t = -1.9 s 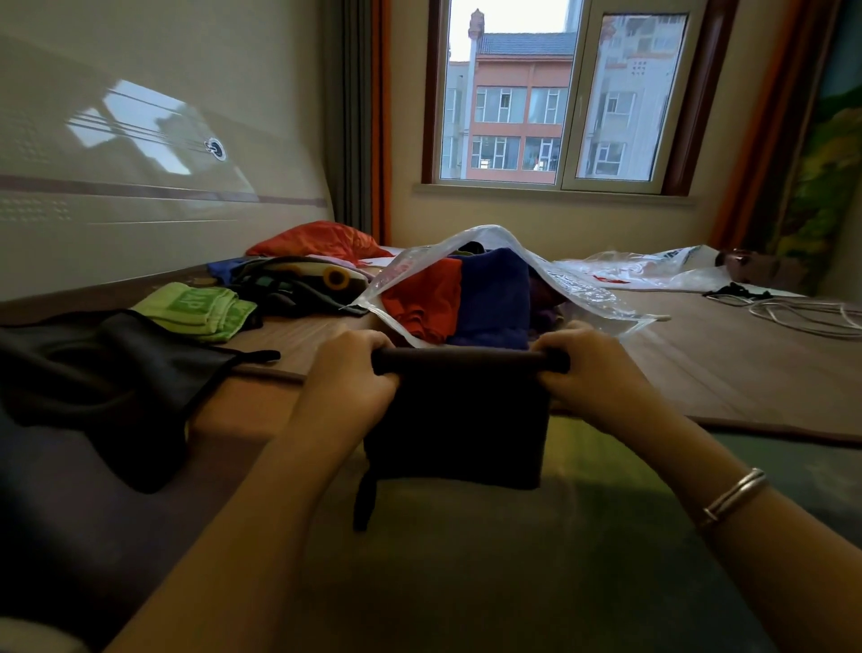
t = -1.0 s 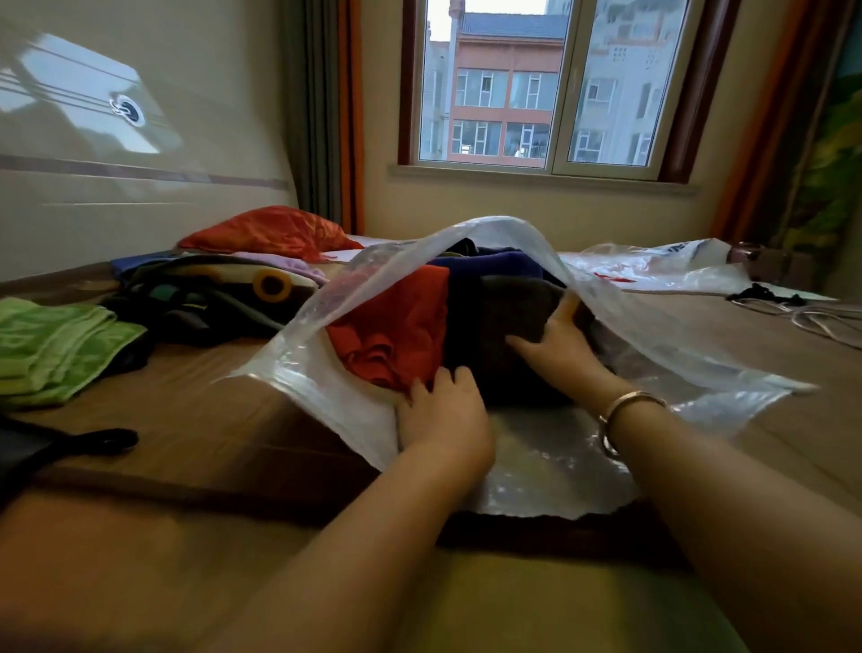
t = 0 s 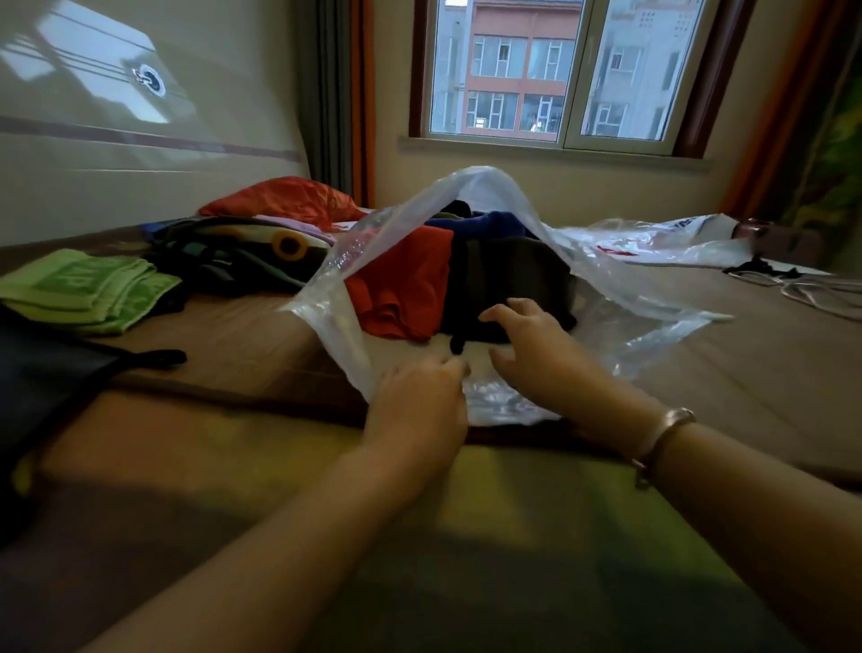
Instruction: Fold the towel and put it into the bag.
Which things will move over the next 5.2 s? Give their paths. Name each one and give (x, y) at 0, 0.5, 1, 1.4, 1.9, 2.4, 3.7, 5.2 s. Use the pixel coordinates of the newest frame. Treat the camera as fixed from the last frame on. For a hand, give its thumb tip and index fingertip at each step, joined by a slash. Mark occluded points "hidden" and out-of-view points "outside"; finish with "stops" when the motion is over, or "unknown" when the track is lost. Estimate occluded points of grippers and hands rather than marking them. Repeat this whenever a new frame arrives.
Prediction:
left hand: (460, 375)/(471, 356) outside outside outside outside/(480, 640) (406, 542)/(398, 531) (446, 487)/(463, 526) (458, 482)/(428, 418)
right hand: (487, 346)/(479, 305) outside outside outside (408, 631)/outside outside/(531, 589) (536, 474)/(517, 460) (556, 426)/(565, 429)

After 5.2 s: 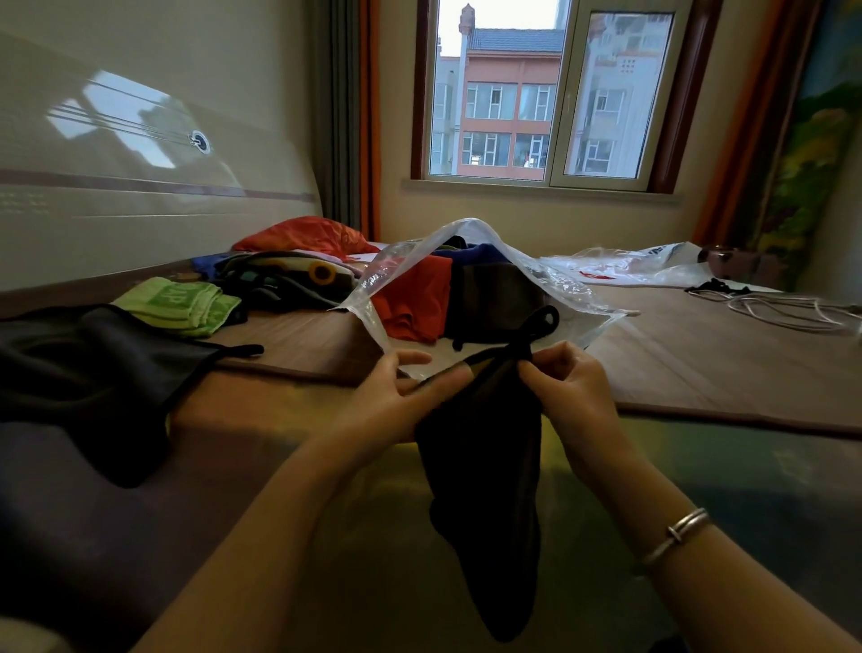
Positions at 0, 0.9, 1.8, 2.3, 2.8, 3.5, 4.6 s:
dark gray towel with loop: (485, 478) (462, 457) (463, 396) (454, 289) (458, 243) (451, 238) (424, 245)
clear plastic storage bag: (478, 294) (478, 294) (478, 294) (483, 306) (480, 278) (472, 275) (479, 288)
left hand: (460, 376)/(442, 360) (410, 341)/(419, 364) (441, 335)/(430, 330) (411, 280)/(379, 229) (408, 181)/(406, 177) (406, 191)/(404, 191) (194, 395)/(186, 373)
right hand: (515, 361)/(519, 362) (488, 402)/(472, 402) (505, 356)/(508, 349) (481, 260)/(484, 261) (461, 222)/(466, 228) (410, 249)/(409, 248) (264, 363)/(257, 358)

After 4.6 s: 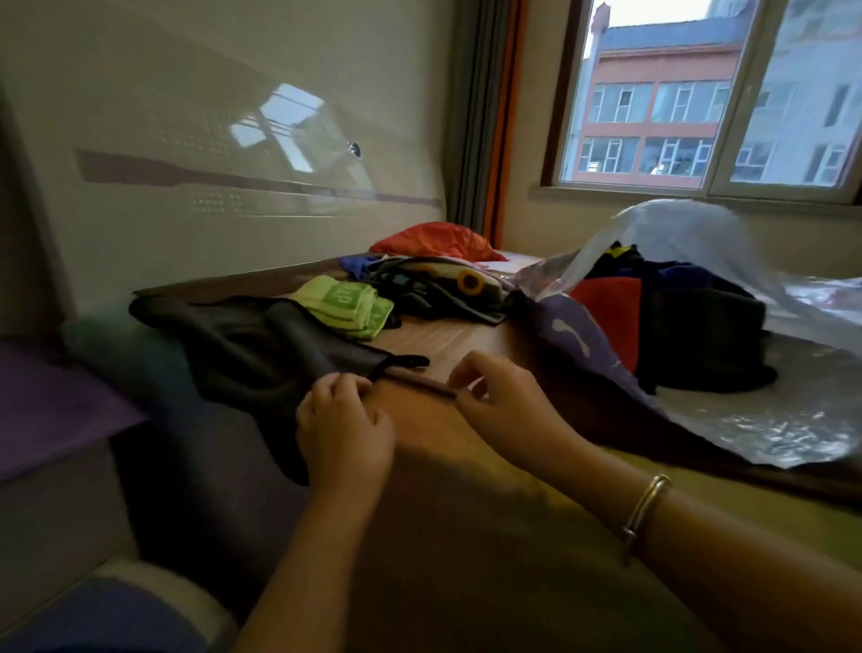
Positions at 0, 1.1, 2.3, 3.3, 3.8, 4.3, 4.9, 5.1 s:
dark gray towel with loop: (269, 357) (519, 544) (696, 613) (636, 599) (695, 606) (707, 576) (701, 557) (690, 584)
left hand: (373, 410)/(365, 385) (474, 447)/(441, 427) (741, 499)/(725, 459) (658, 438)/(656, 447) (761, 478)/(761, 477) (718, 496)/(759, 496) (701, 432)/(693, 412) (677, 449)/(666, 407)
right hand: (453, 390)/(445, 382) (679, 480)/(658, 469) (791, 481)/(785, 484) (723, 491)/(702, 473) (797, 484)/(769, 468) outside/(856, 449) outside outside

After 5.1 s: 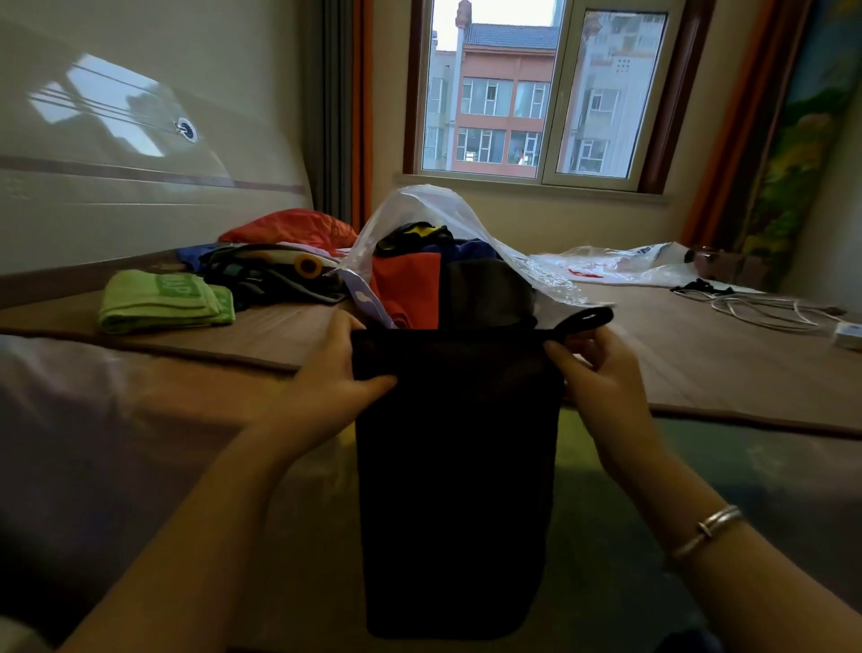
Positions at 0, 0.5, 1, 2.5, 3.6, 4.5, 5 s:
dark gray towel with loop: (458, 478) (439, 460) (439, 465) (450, 404) (458, 250) (460, 251) (478, 235)
clear plastic storage bag: (455, 269) (455, 269) (455, 269) (455, 269) (488, 274) (485, 283) (502, 300)
left hand: (397, 370)/(379, 338) (391, 372)/(375, 339) (393, 433)/(373, 428) (398, 364)/(401, 339) (410, 170)/(407, 183) (411, 175)/(409, 183) (411, 184)/(407, 191)
right hand: (550, 341)/(549, 330) (514, 355)/(528, 352) (479, 423)/(524, 425) (531, 381)/(540, 373) (470, 218)/(472, 219) (433, 232)/(446, 242) (428, 247)/(440, 236)

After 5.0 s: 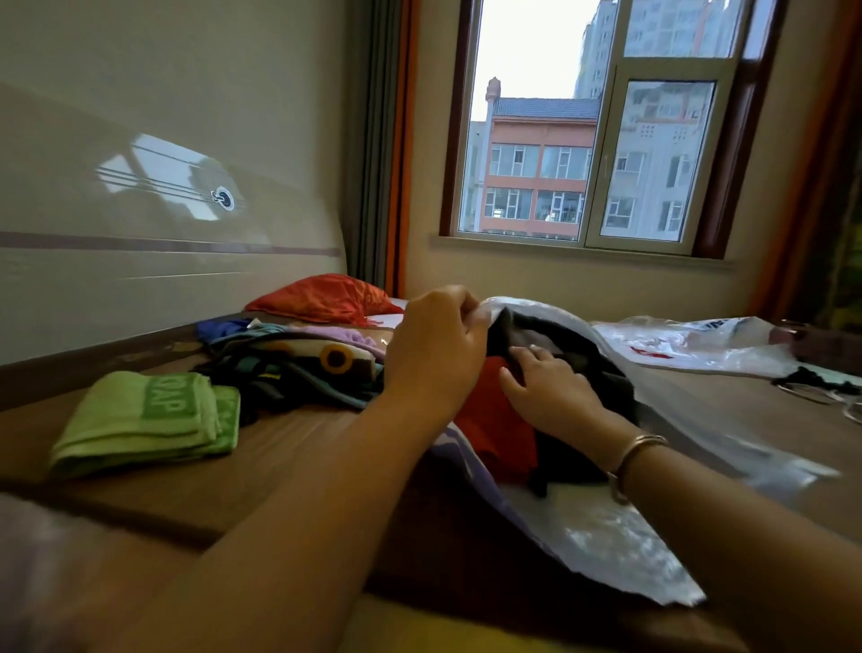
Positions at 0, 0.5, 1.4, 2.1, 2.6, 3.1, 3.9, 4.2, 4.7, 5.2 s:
dark gray towel with loop: (566, 347) (565, 365) stops
green towel: (148, 420) (148, 420) (152, 429) (288, 548) (311, 547) outside (517, 405) (482, 412) (498, 394) (472, 388)
dark gray towel with loop: hidden hidden hidden (192, 500) (252, 499) stops
clear plastic storage bag: (593, 431) (570, 405) (570, 405) (570, 405) (570, 405) (570, 405) (600, 432) (597, 440) (593, 430) (565, 442)
left hand: (490, 297)/(481, 303) (238, 474)/(252, 458) (109, 450)/(136, 436) (279, 648)/(299, 582) (259, 540)/(218, 551) (434, 588)/(427, 533) (453, 381)/(436, 414) (432, 412)/(417, 446) (455, 415)/(458, 464) (415, 418)/(409, 464)
right hand: (497, 364)/(509, 343) (324, 477)/(330, 477) (261, 524)/(281, 477) (331, 540)/(333, 536) (360, 529)/(379, 455) (843, 557)/(596, 582) (537, 392)/(543, 339) (473, 409)/(528, 364) (440, 451)/(427, 388) (418, 430)/(416, 389)

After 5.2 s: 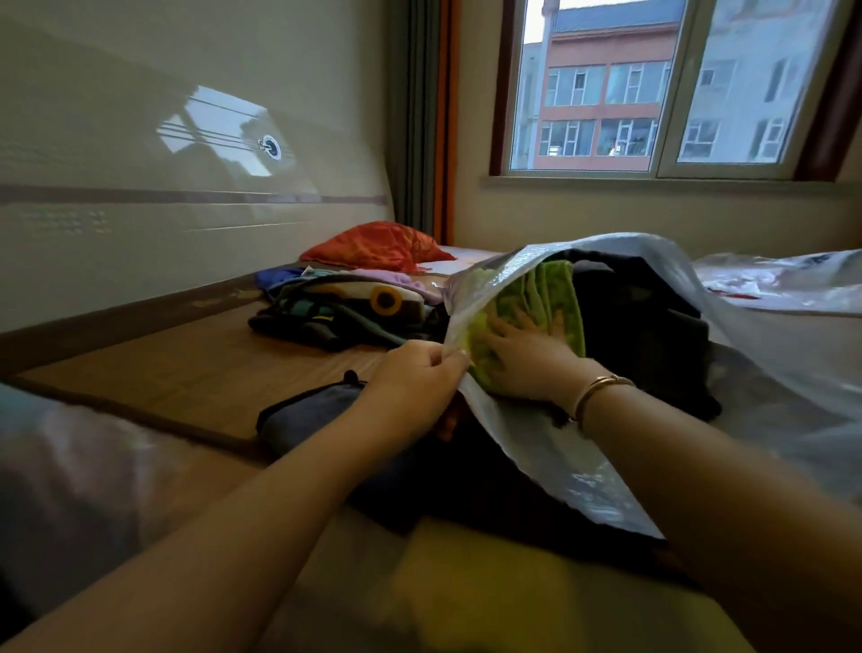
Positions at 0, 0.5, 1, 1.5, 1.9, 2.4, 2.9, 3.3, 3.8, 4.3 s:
green towel: (528, 316) (553, 410) (553, 410) (553, 410) (553, 410) (553, 410) (553, 410) (553, 410) (553, 410) hidden
dark gray towel with loop: (321, 424) (321, 424) (362, 433) (445, 441) (624, 372) (527, 357) (540, 364) (513, 341) (519, 347) (509, 393)
clear plastic storage bag: (633, 370) (670, 391) (670, 391) (670, 391) (701, 398) (647, 379) (649, 384) (626, 371) (650, 405) (626, 417)
left hand: (467, 344)/(462, 389) (354, 504)/(313, 501) (380, 496)/(322, 480) (379, 440)/(361, 412) (482, 411)/(470, 421) (493, 401)/(506, 417) (507, 412)/(521, 459) (483, 404)/(495, 437) (483, 430)/(477, 502) (281, 442)/(302, 424)
right hand: (470, 363)/(468, 324) (536, 462)/(525, 479) (431, 532)/(410, 457) (503, 460)/(484, 437) (769, 317)/(778, 295) (506, 305)/(521, 276) (536, 386)/(514, 340) (472, 369)/(465, 310) (506, 412)/(486, 377) (338, 464)/(315, 420)

